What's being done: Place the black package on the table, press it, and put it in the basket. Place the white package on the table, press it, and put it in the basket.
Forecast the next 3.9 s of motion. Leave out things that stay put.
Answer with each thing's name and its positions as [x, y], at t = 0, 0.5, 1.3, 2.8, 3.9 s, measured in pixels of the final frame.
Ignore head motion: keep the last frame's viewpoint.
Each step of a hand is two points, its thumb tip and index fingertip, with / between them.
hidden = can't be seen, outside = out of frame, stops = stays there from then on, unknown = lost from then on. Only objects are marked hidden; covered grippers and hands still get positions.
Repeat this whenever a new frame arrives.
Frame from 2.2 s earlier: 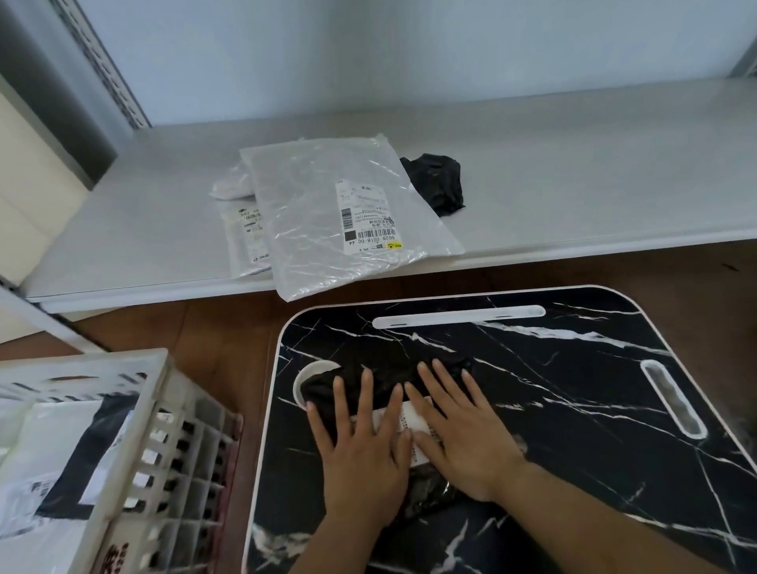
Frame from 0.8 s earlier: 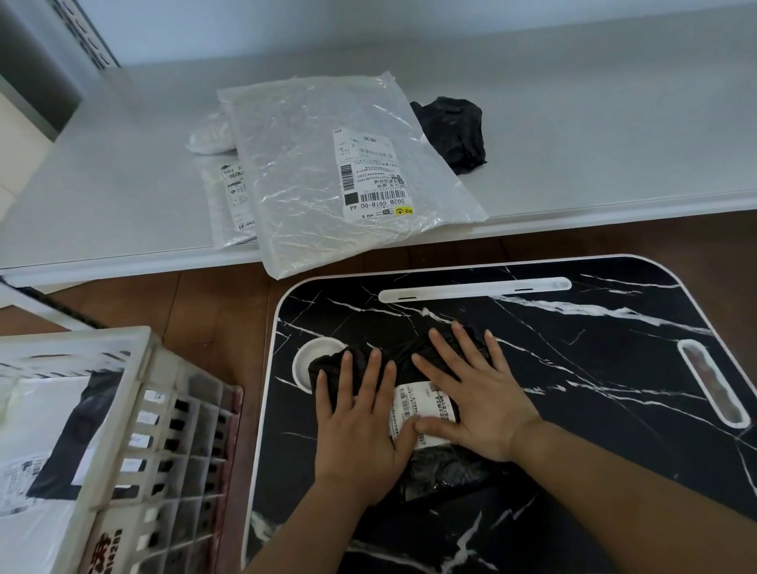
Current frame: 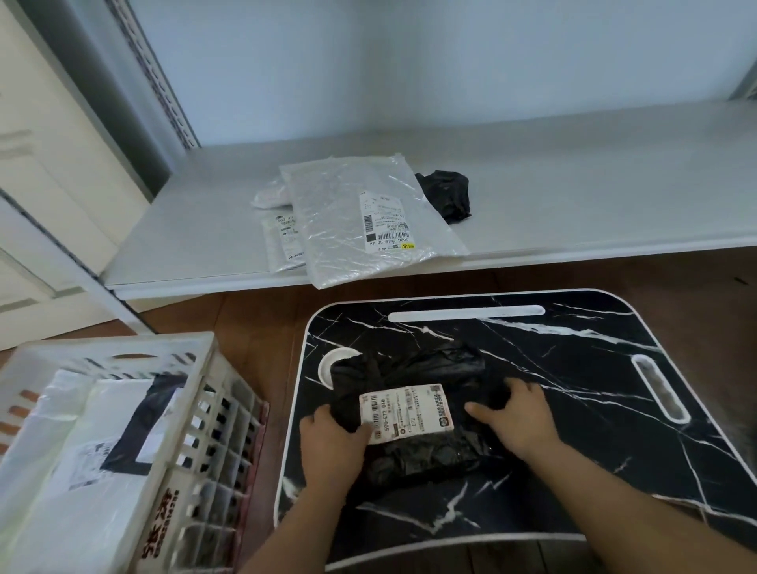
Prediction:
black package with white label: [412, 417] [349, 420] outside outside hidden
large white package: [361, 219] [361, 219] [361, 219] [361, 219] [386, 254]
left hand: [370, 423]/[337, 413] [294, 423]/[295, 398] outside [137, 404]/[128, 421] [320, 194]/[319, 180]
right hand: [463, 401]/[499, 381] [420, 398]/[441, 403] [89, 474]/[114, 436] [191, 404]/[209, 383] [563, 233]/[518, 265]

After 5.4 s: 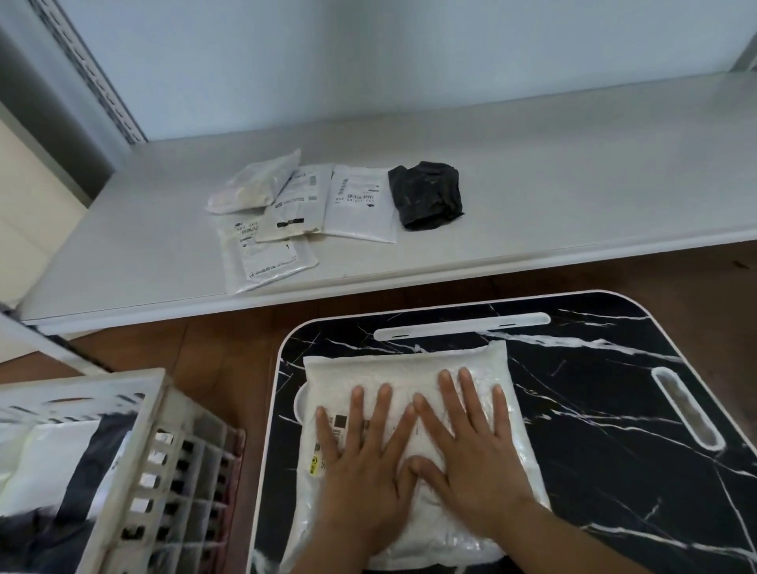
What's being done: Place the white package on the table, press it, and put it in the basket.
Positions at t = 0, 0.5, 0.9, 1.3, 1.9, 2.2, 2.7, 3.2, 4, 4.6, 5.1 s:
large white package: [414, 450] [414, 450] [413, 453] [411, 448] [412, 445] [417, 445] [421, 484] [422, 474] [428, 468] [424, 531] outside
left hand: [414, 453]/[405, 401] [414, 452]/[407, 402] [412, 452]/[405, 411] [407, 425]/[397, 392] [424, 434]/[404, 376] [432, 459]/[402, 378] [401, 415]/[362, 435] [410, 417]/[418, 372] [406, 397]/[395, 358] [374, 478]/[355, 463] [120, 430]/[119, 407]
right hand: [411, 453]/[423, 398] [411, 451]/[424, 402] [409, 449]/[423, 407] [398, 464]/[414, 390] [401, 483]/[410, 385] [429, 517]/[411, 388] [466, 410]/[463, 368] [418, 431]/[443, 375] [441, 505]/[435, 373] [453, 464]/[514, 394] [236, 464]/[291, 390]

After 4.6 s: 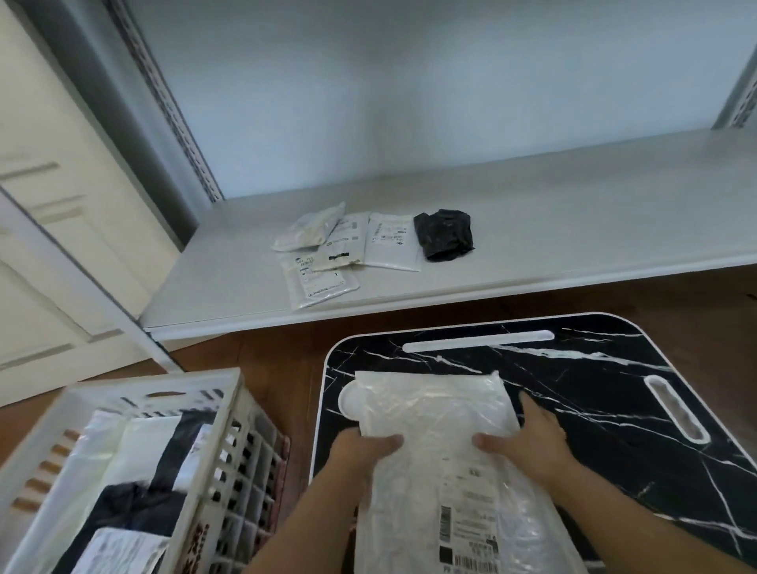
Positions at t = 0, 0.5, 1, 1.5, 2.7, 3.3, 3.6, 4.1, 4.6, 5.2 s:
large white package: [444, 479] [322, 422] [88, 430] [97, 509] [116, 521] [133, 476] stops
narrow white package with phone case print: [343, 241] [343, 241] [343, 241] [343, 241] [343, 241] [343, 241] [343, 241] [352, 215] [429, 311] [434, 418]
left hand: [405, 447]/[389, 441] [249, 372]/[241, 365] outside [68, 561]/[55, 559] [201, 476]/[168, 454] [222, 344]/[201, 323] [345, 286]/[339, 265] [357, 244]/[348, 225] [338, 313]/[347, 295] [429, 406]/[417, 374]
right hand: [467, 437]/[519, 390] [330, 375]/[353, 352] [119, 369]/[133, 363] [136, 471]/[162, 417] [166, 466]/[171, 430] [325, 354]/[337, 340] [409, 301]/[414, 273] [408, 287]/[421, 286] [520, 255]/[494, 266] [442, 411]/[447, 382]

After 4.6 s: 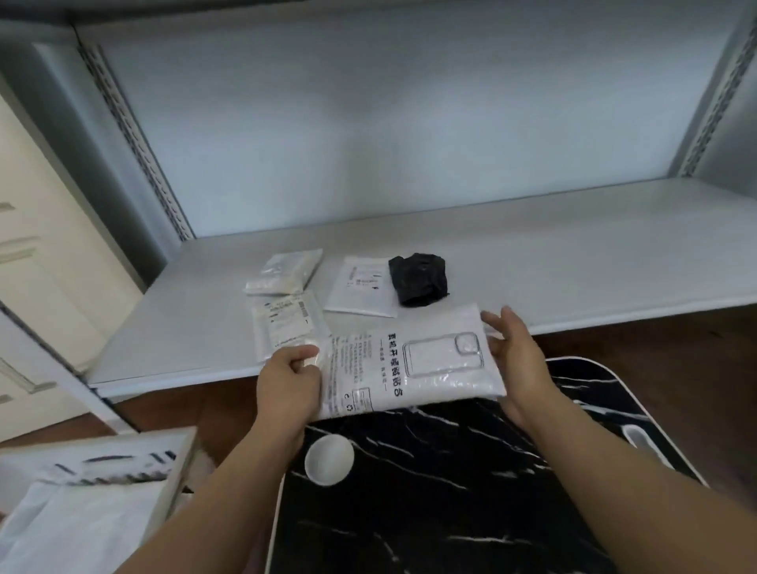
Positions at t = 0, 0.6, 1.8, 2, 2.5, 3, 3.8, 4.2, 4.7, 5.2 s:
narrow white package with phone case print: [402, 363] [410, 481] [409, 479] [409, 478] [414, 489] [410, 503] [310, 387] [124, 413] outside [160, 549]
left hand: [304, 370]/[314, 350] [403, 472]/[391, 431] [414, 482]/[396, 432] [421, 507]/[395, 432] [417, 532]/[396, 442] [379, 519]/[405, 472] [269, 446]/[273, 428] [112, 483]/[108, 458] [63, 560]/[71, 546] [149, 540]/[149, 503]
right hand: [493, 309]/[467, 318] [417, 477]/[423, 440] [411, 517]/[416, 438] [415, 526]/[418, 438] [445, 515]/[440, 455] [477, 530]/[447, 490] [334, 326]/[356, 322] [172, 368]/[184, 351] [124, 484]/[141, 437] [151, 494]/[154, 464]

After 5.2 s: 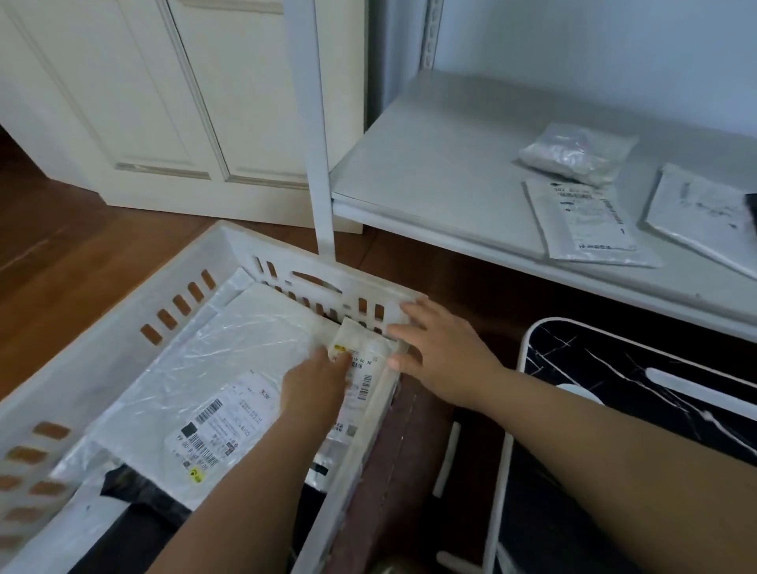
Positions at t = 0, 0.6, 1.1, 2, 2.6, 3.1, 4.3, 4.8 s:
narrow white package with phone case print: [349, 396] [348, 387] [347, 378] stops
small flat white package: [588, 222] [588, 222] [605, 217] [701, 531] [690, 534] [712, 538] [308, 318] [288, 332]
left hand: [339, 381]/[343, 345] [482, 250]/[466, 236] [610, 229]/[608, 247] [753, 508]/[717, 445] [709, 512]/[680, 452] [703, 488]/[652, 434] [249, 336]/[250, 322] [262, 337]/[236, 310]
right hand: [386, 350]/[381, 315] [567, 313]/[569, 276] outside outside/[729, 496] [730, 537]/[724, 482] outside [399, 332]/[402, 314] [343, 354]/[356, 334]

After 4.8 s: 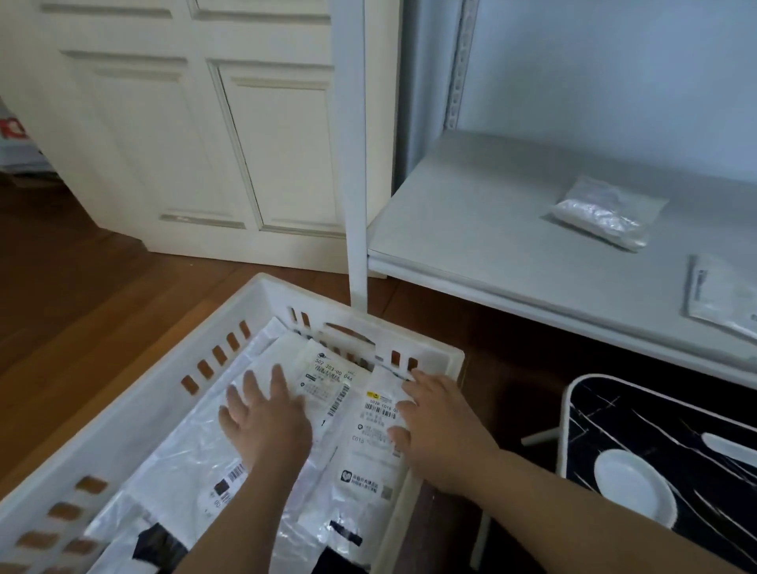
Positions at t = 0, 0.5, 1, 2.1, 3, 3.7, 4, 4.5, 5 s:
small flat white package: [322, 385] [318, 400] [327, 391] stops
small puffy white package: [608, 212] [608, 212] [608, 212] [629, 206] outside outside outside outside outside
left hand: [297, 390]/[272, 362] [378, 429]/[346, 388] [461, 319]/[441, 288] [626, 237]/[619, 239] outside outside outside/[756, 548] outside outside
right hand: [382, 415]/[391, 390] [381, 420]/[378, 385] [591, 392]/[593, 389] [750, 342]/[734, 349] outside outside outside outside outside

